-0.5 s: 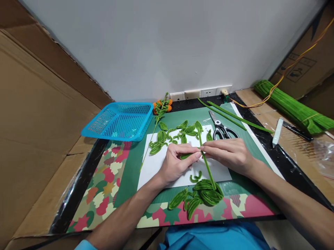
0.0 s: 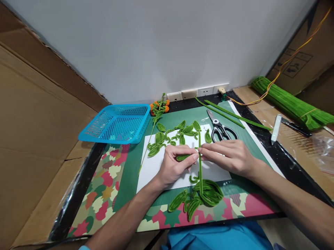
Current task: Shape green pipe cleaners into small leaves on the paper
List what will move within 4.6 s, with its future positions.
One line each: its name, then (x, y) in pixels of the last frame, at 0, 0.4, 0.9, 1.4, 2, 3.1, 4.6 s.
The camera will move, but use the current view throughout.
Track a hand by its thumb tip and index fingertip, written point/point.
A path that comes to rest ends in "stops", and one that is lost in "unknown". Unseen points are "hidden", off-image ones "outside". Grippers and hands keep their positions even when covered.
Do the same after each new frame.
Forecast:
green pipe cleaner leaf bunch: (199, 153) (199, 156) (197, 154) (199, 152) (198, 151) (194, 146) (199, 151)
left hand: (200, 156)/(202, 161) (199, 156)/(203, 158) (190, 158)/(199, 157) (194, 162)/(203, 156) (194, 154)/(200, 153) (195, 150)/(198, 152) (200, 153)/(198, 152)
right hand: (208, 155)/(201, 152) (204, 155)/(199, 155) (198, 154)/(197, 161) (196, 148)/(204, 161) (204, 154)/(198, 151) (199, 149)/(196, 150) (198, 149)/(203, 159)

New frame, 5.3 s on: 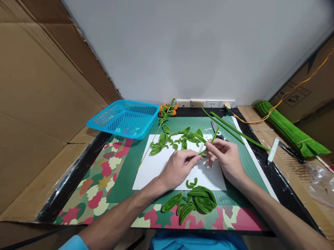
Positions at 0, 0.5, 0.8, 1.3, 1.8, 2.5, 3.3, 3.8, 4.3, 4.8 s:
green pipe cleaner leaf bunch: (206, 149) (205, 146) (201, 150) (200, 153) (198, 153) (203, 153) (204, 155) (203, 151) (200, 149) (200, 157)
left hand: (202, 157)/(203, 165) (194, 144)/(195, 153) (199, 153)/(201, 159) (197, 153)/(197, 163) (199, 151)/(195, 156) (207, 158)/(200, 160) (206, 159)/(201, 163) (204, 155)/(200, 155) (205, 156)/(200, 157) (209, 171)/(207, 175)
right hand: (207, 145)/(206, 149) (207, 145)/(205, 147) (202, 150)/(201, 157) (195, 160)/(201, 170) (197, 157)/(199, 164) (205, 150)/(207, 154) (207, 145)/(214, 158) (209, 143)/(209, 150) (208, 145)/(206, 149) (200, 159)/(200, 160)

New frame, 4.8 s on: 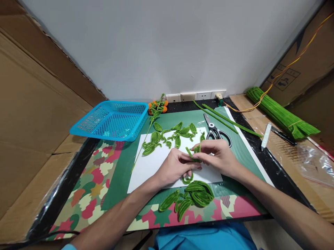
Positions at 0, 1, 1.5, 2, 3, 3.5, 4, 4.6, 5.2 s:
green pipe cleaner leaf bunch: (193, 153) (187, 162) (197, 138) (195, 142) (203, 144) (204, 147) (206, 146) (203, 143) (203, 144)
left hand: (203, 166)/(202, 171) (195, 163)/(194, 164) (195, 146)/(193, 146) (198, 151)/(195, 158) (196, 150)/(194, 152) (192, 152)/(193, 151) (193, 153)/(197, 150) stops
right hand: (192, 155)/(193, 157) (195, 156)/(188, 159) (196, 143)/(195, 143) (196, 152)/(192, 142) (196, 155)/(194, 146) (193, 158)/(192, 149) (193, 154)/(191, 149) (194, 153)/(193, 145) (196, 146)/(197, 146)

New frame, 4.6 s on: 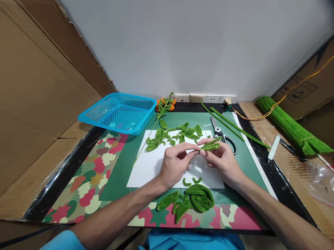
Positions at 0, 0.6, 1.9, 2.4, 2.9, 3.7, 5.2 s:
green pipe cleaner leaf bunch: (210, 146) (210, 147) (212, 151) (212, 153) (214, 152) (213, 153) (200, 144)
left hand: (199, 152)/(201, 150) (200, 153)/(202, 149) (200, 158)/(204, 160) (203, 159)/(198, 144) (203, 158)/(199, 150) (200, 159)/(198, 156) (198, 149)/(195, 156)
right hand: (200, 154)/(199, 146) (203, 148)/(203, 148) (200, 147)/(211, 167) (201, 148)/(209, 163) (202, 148)/(210, 165) (200, 149)/(208, 166) (199, 153)/(201, 155)

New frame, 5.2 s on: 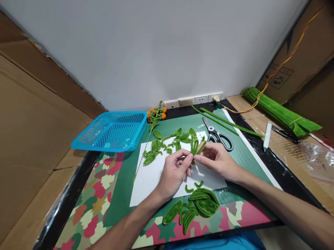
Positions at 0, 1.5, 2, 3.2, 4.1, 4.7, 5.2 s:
green pipe cleaner leaf bunch: (195, 149) (198, 151) (191, 150) (193, 156) (190, 161) (187, 158) (192, 161)
left hand: (194, 155)/(193, 162) (199, 158)/(197, 164) (195, 157)/(191, 155) (196, 159)/(196, 160) (190, 155)/(190, 159) (188, 153)/(188, 156) (196, 157)/(193, 161)
right hand: (194, 159)/(198, 159) (196, 151)/(201, 153) (198, 151)/(197, 142) (195, 154)/(196, 151) (195, 158)/(192, 156) (191, 157)/(190, 154) (195, 157)/(195, 157)

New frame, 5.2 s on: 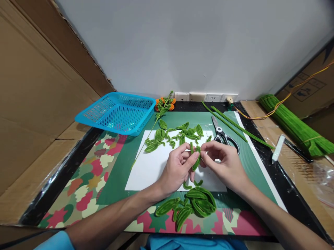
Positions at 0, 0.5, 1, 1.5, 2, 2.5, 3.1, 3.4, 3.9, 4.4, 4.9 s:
green pipe cleaner leaf bunch: (196, 158) (199, 159) (198, 158) (196, 157) (199, 158) (193, 150) (197, 150) (197, 149) (197, 148) (197, 148) (201, 149)
left hand: (201, 154)/(196, 157) (205, 157)/(199, 161) (203, 156)/(197, 163) (203, 155)/(198, 158) (203, 155)/(199, 159) (198, 149)/(191, 149) (201, 153)/(193, 150) (202, 155)/(193, 149) (198, 149)/(194, 151) (198, 149)/(193, 150) (199, 151)/(198, 153)
right hand: (200, 154)/(199, 154) (201, 158)/(204, 160) (201, 157)/(201, 157) (200, 153)/(200, 151) (198, 154)/(199, 151) (195, 159)/(194, 157) (197, 159)/(201, 157) (195, 158)/(201, 156) (195, 156)/(200, 155) (196, 156)/(201, 155) (197, 156)/(203, 153)

